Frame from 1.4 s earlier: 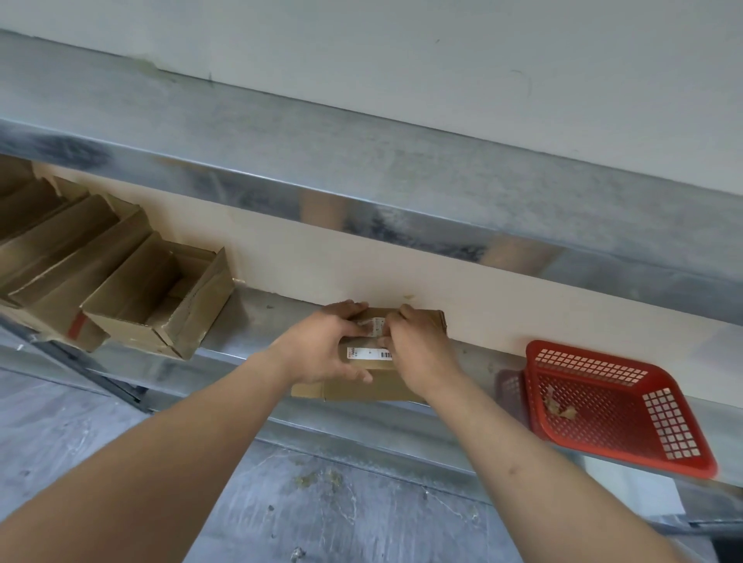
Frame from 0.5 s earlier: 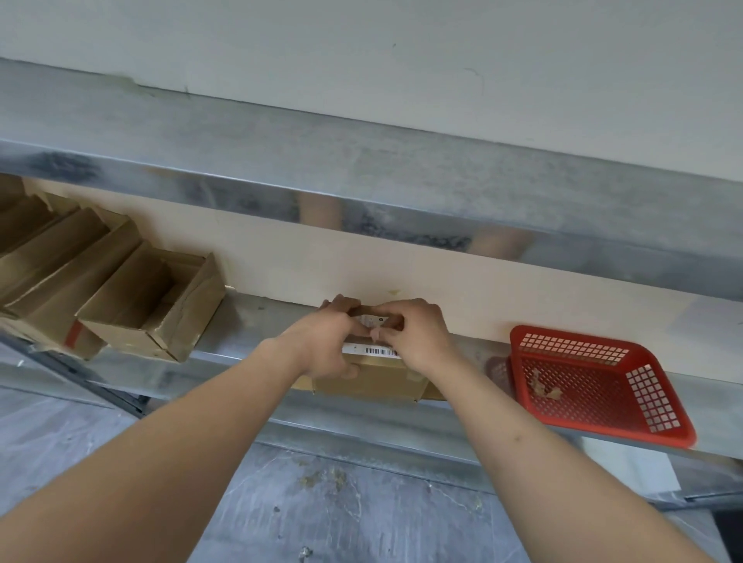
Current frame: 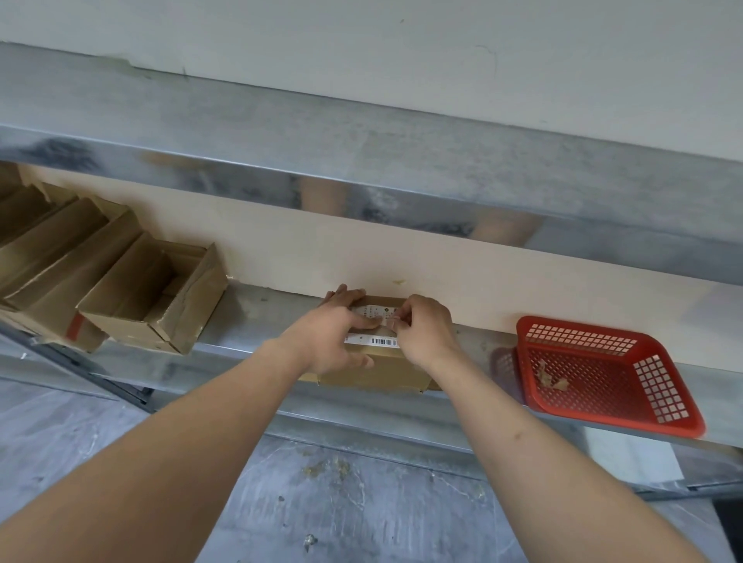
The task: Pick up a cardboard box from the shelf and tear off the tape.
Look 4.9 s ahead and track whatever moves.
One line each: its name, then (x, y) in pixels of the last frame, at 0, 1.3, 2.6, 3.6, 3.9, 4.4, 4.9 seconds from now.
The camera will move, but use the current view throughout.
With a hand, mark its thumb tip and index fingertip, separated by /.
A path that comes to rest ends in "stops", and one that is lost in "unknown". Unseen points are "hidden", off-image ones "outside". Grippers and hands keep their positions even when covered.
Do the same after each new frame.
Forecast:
small cardboard box with white barcode label: (369, 346) (381, 342) (385, 336) (385, 335) (385, 336) (389, 337) (394, 341)
left hand: (374, 361)/(382, 315) (388, 349)/(382, 319) (413, 355)/(426, 313) (418, 354)/(425, 317) (419, 353)/(424, 317) (427, 356)/(426, 322) (428, 364)/(423, 326)
right hand: (395, 318)/(397, 319) (415, 323)/(409, 311) (429, 329)/(435, 322) (450, 327)/(452, 324) (460, 336)/(441, 326) (450, 337)/(453, 324) (445, 332)/(445, 338)

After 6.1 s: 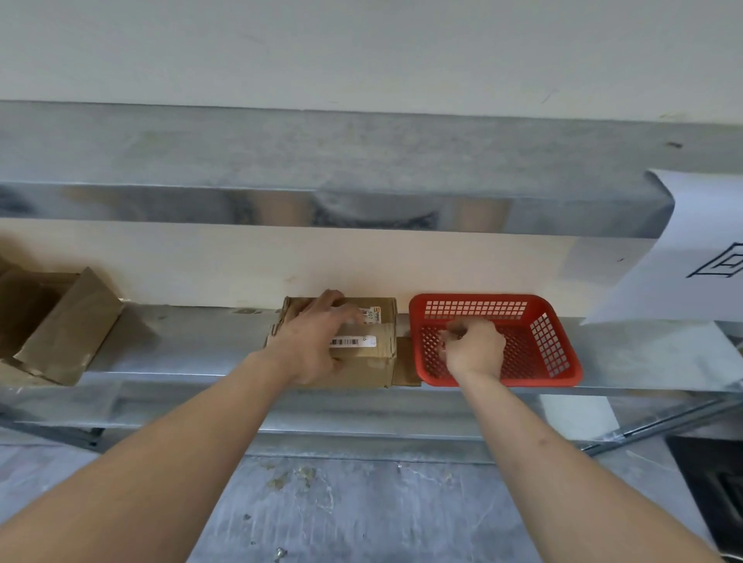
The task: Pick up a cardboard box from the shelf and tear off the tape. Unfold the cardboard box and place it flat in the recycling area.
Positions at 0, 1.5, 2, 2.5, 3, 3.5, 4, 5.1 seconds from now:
small cardboard box with white barcode label: (340, 341) (318, 347) (320, 343) (303, 343) (294, 330) (286, 347) (287, 363) (287, 369)
left hand: (344, 361)/(361, 321) (277, 391)/(290, 348) (276, 384)/(282, 358) (235, 352)/(207, 337) (231, 305)/(218, 293) (232, 332)/(208, 314) (263, 358)/(262, 327) (241, 380)/(231, 353)
right hand: (444, 334)/(443, 332) (343, 358)/(340, 294) (330, 350)/(346, 290) (377, 293)/(387, 295) (366, 294)/(382, 276) (339, 323)/(364, 275) (319, 352)/(335, 325) (328, 373)/(348, 351)

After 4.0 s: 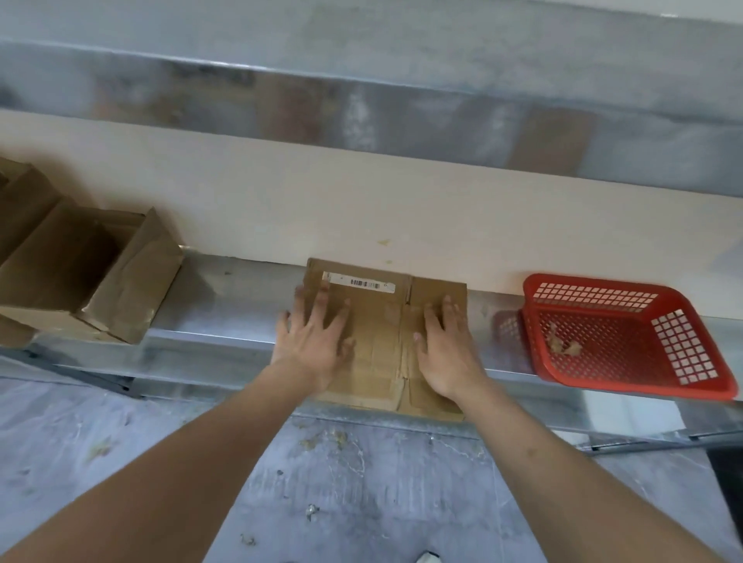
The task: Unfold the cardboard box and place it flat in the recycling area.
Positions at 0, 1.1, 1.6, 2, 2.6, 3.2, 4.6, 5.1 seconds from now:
small cardboard box with white barcode label: (377, 340) (380, 346) (391, 356) (416, 374) (622, 486) outside outside outside
left hand: (354, 333)/(348, 295) (329, 355)/(313, 322) (320, 379)/(313, 334) (327, 411)/(313, 349) (494, 499)/(491, 410) outside outside outside
right hand: (416, 330)/(429, 301) (432, 357)/(449, 333) (447, 374)/(464, 331) (494, 405)/(515, 344) outside outside outside outside

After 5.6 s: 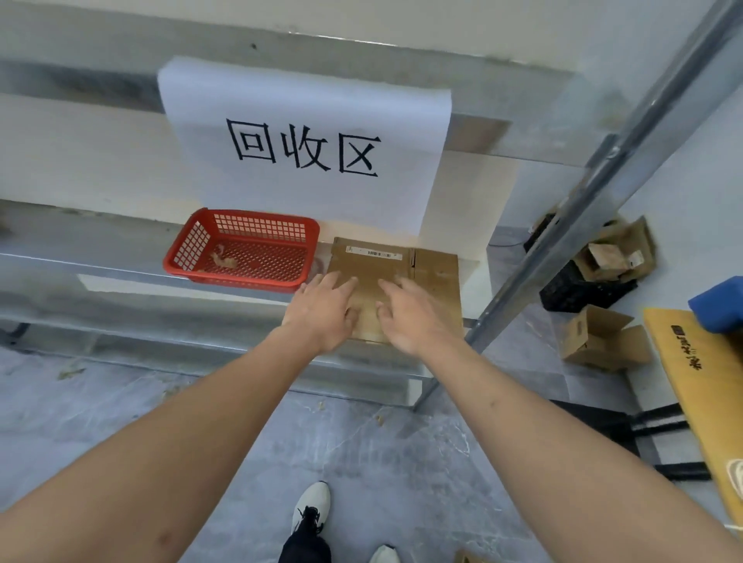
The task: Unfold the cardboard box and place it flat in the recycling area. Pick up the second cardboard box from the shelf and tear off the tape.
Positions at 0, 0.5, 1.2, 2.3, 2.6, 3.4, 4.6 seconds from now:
left hand: (355, 305)/(354, 275) (160, 310)/(151, 261) outside outside outside outside outside
right hand: (379, 301)/(383, 276) (170, 307)/(200, 270) outside outside outside outside outside/(3, 230)

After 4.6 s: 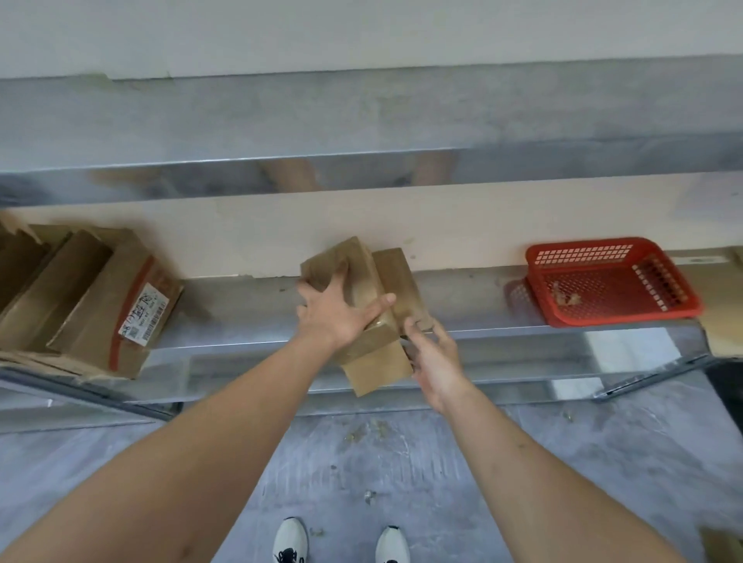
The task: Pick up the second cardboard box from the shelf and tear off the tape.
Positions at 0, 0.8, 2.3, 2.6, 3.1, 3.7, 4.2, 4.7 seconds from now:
small plain brown cardboard box: (360, 308) (384, 318) (385, 315) (392, 324) (406, 325) (383, 317) (374, 314) (373, 313)
strip of clear packing tape: hidden (406, 337) (414, 336) (429, 331) (450, 317) (424, 294) (410, 297) (415, 299)
left hand: (395, 295)/(346, 260) (412, 318)/(388, 281) (398, 311)/(406, 284) (408, 322)/(410, 289) (401, 343)/(438, 295) (396, 347)/(406, 281) (394, 336)/(408, 288) (396, 337)/(410, 291)
right hand: (404, 320)/(402, 316) (441, 323)/(444, 317) (422, 337)/(430, 320) (448, 312)/(447, 310) (472, 311)/(467, 304) (428, 289)/(436, 285) (413, 297)/(416, 294) (427, 295)/(424, 297)

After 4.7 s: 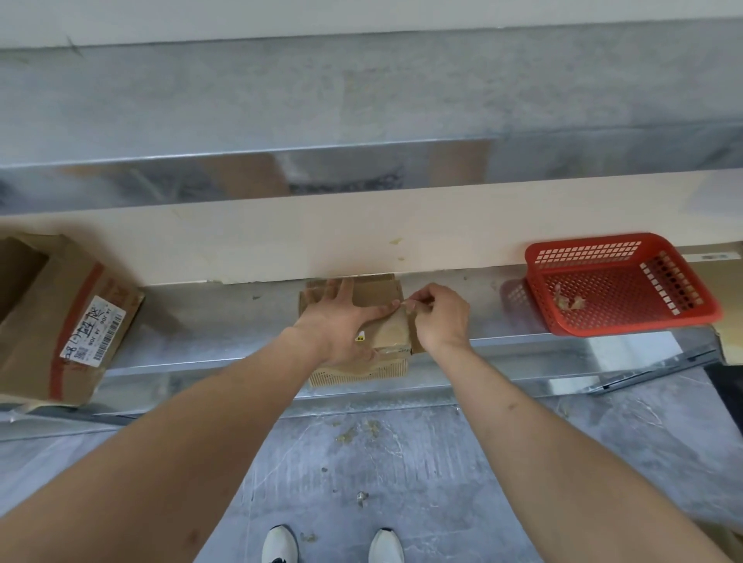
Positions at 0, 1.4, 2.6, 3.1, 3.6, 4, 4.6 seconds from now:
strip of clear packing tape: (403, 306) (411, 324) (423, 338) (420, 334) (421, 336) (416, 340) (416, 343)
left hand: (381, 353)/(397, 300) (390, 349)/(395, 296) (407, 341)/(400, 291) (408, 336)/(400, 290) (412, 336)/(399, 290) (405, 345)/(401, 292) (407, 345)/(400, 292)
right hand: (416, 303)/(412, 306) (412, 318)/(408, 320) (430, 330)/(438, 324) (421, 336)/(428, 343) (423, 341)/(432, 325) (420, 341)/(422, 341) (414, 343)/(417, 342)

